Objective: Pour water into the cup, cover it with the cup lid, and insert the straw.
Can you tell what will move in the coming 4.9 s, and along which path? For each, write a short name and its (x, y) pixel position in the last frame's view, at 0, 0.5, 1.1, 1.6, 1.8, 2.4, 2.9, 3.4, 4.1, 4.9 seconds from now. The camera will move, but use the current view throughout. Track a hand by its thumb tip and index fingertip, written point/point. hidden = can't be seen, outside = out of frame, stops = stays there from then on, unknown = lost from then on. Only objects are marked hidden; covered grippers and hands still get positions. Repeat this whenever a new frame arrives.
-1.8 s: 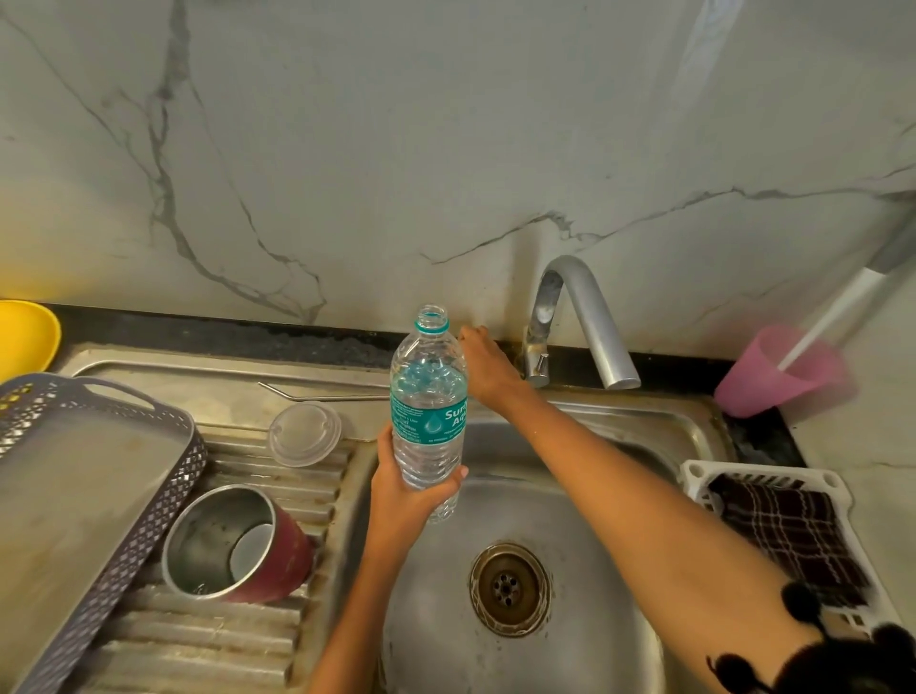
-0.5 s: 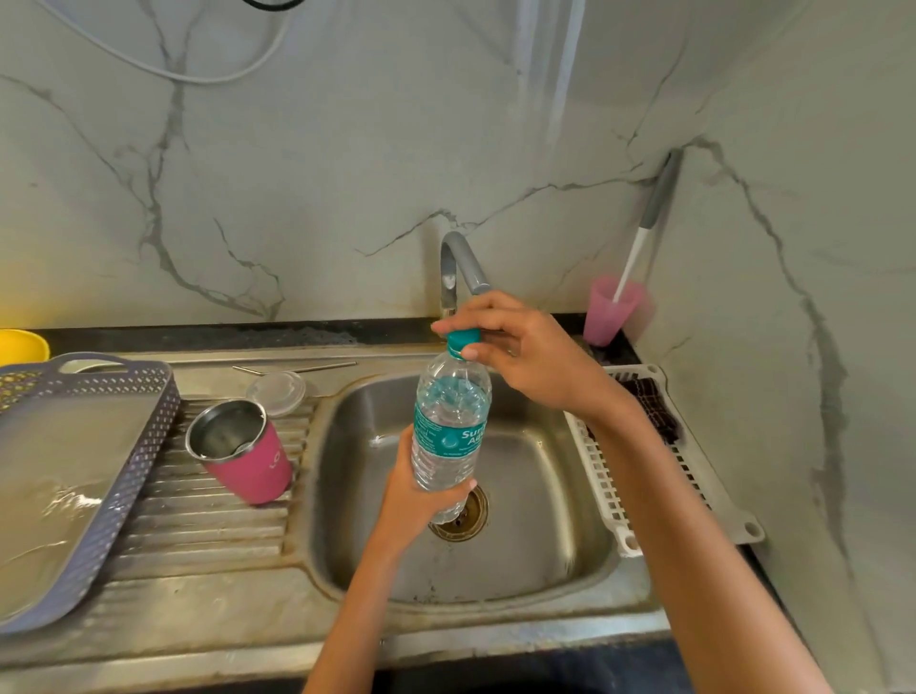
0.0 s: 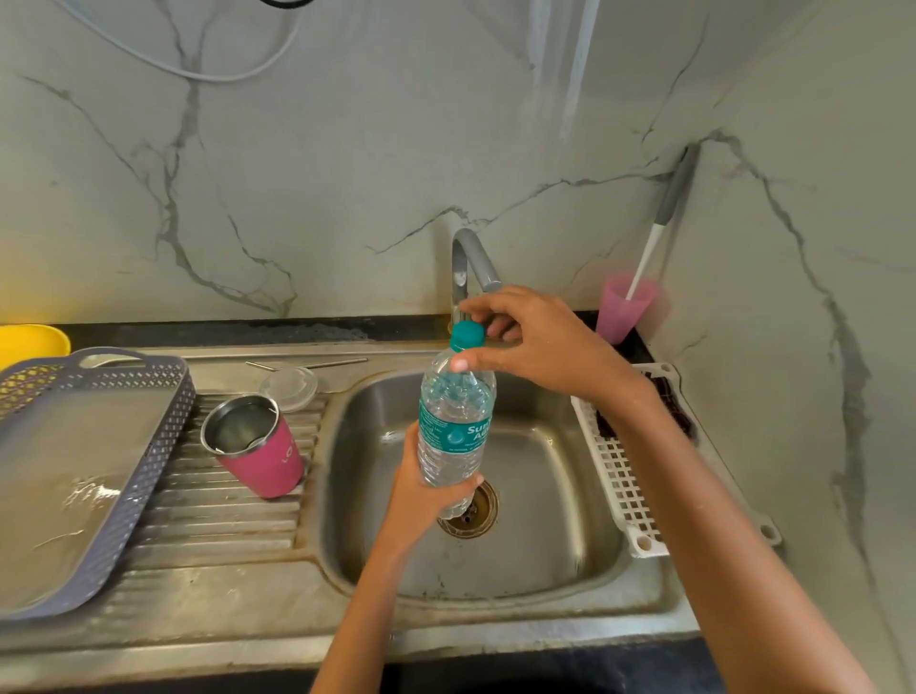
clear plastic water bottle with teal label: (455, 426) (455, 426) (446, 423) (420, 407) (406, 384) (384, 267) stops
teal bottle cap: (468, 335) (465, 335) (454, 331) (411, 311) (395, 289) (371, 196) stops
pink steel tumbler: (255, 448) (255, 448) (255, 448) (255, 448) (255, 448) (255, 448) (255, 448) (255, 448) (254, 444) (287, 439)
clear round cup lid: (289, 388) (289, 388) (289, 388) (289, 388) (289, 388) (289, 388) (289, 388) (289, 388) (286, 386) (328, 348)
left hand: (480, 482)/(445, 424) (480, 481)/(444, 425) (474, 477)/(435, 421) (463, 469)/(417, 416) (447, 443)/(402, 394) (412, 312)/(379, 281) (405, 306)/(370, 280) (364, 451)/(362, 439) (305, 443)/(211, 442) (335, 451)/(268, 422)
right hand: (452, 356)/(457, 311) (455, 349)/(439, 310) (440, 326)/(437, 323) (483, 385)/(461, 354) (436, 476)/(429, 407) (382, 318)/(395, 289) (387, 313)/(401, 286) (394, 381)/(393, 365) (283, 407)/(299, 361) (314, 372)/(327, 321)

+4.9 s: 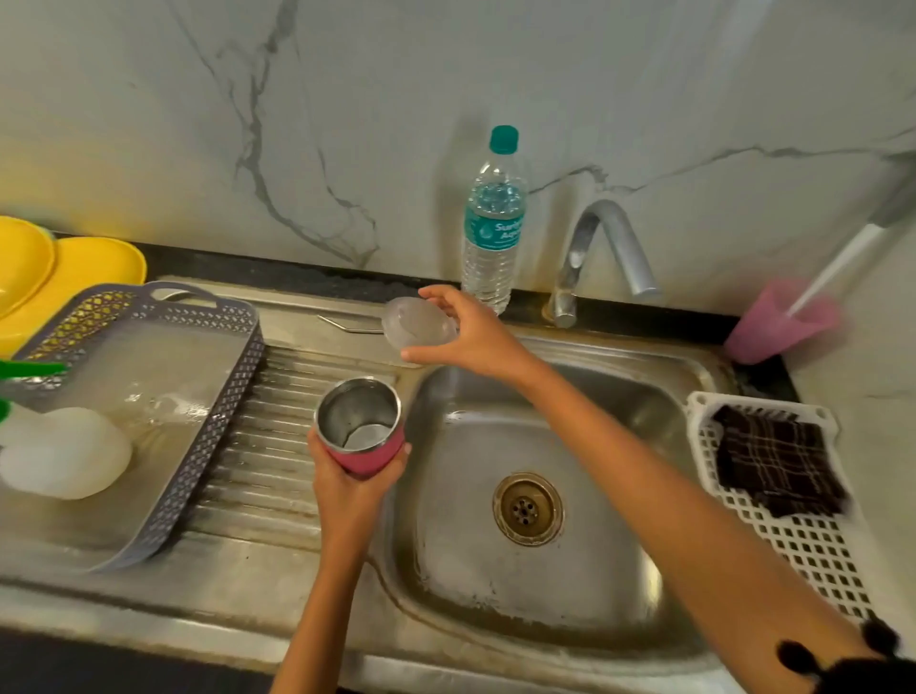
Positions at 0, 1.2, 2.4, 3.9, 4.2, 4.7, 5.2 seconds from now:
pink steel tumbler: (362, 429) (527, 451) (385, 366) (495, 477) (512, 482) (515, 478) (502, 478)
clear round cup lid: (417, 326) (539, 420) (385, 339) (498, 443) (515, 448) (518, 442) (504, 437)
bent metal straw: (369, 332) (369, 332) (335, 322) (651, 350) (672, 331) (580, 384) (556, 416)
left hand: (412, 453)/(344, 409) (564, 488)/(519, 404) (429, 387)/(365, 331) (532, 516)/(488, 447) (550, 522)/(503, 452) (553, 515)/(503, 442) (551, 515)/(492, 436)
right hand: (401, 360)/(420, 295) (535, 481)/(522, 376) (411, 323)/(407, 324) (613, 408)/(616, 393) (631, 396)/(634, 381) (565, 430)/(570, 411) (565, 467)/(562, 417)

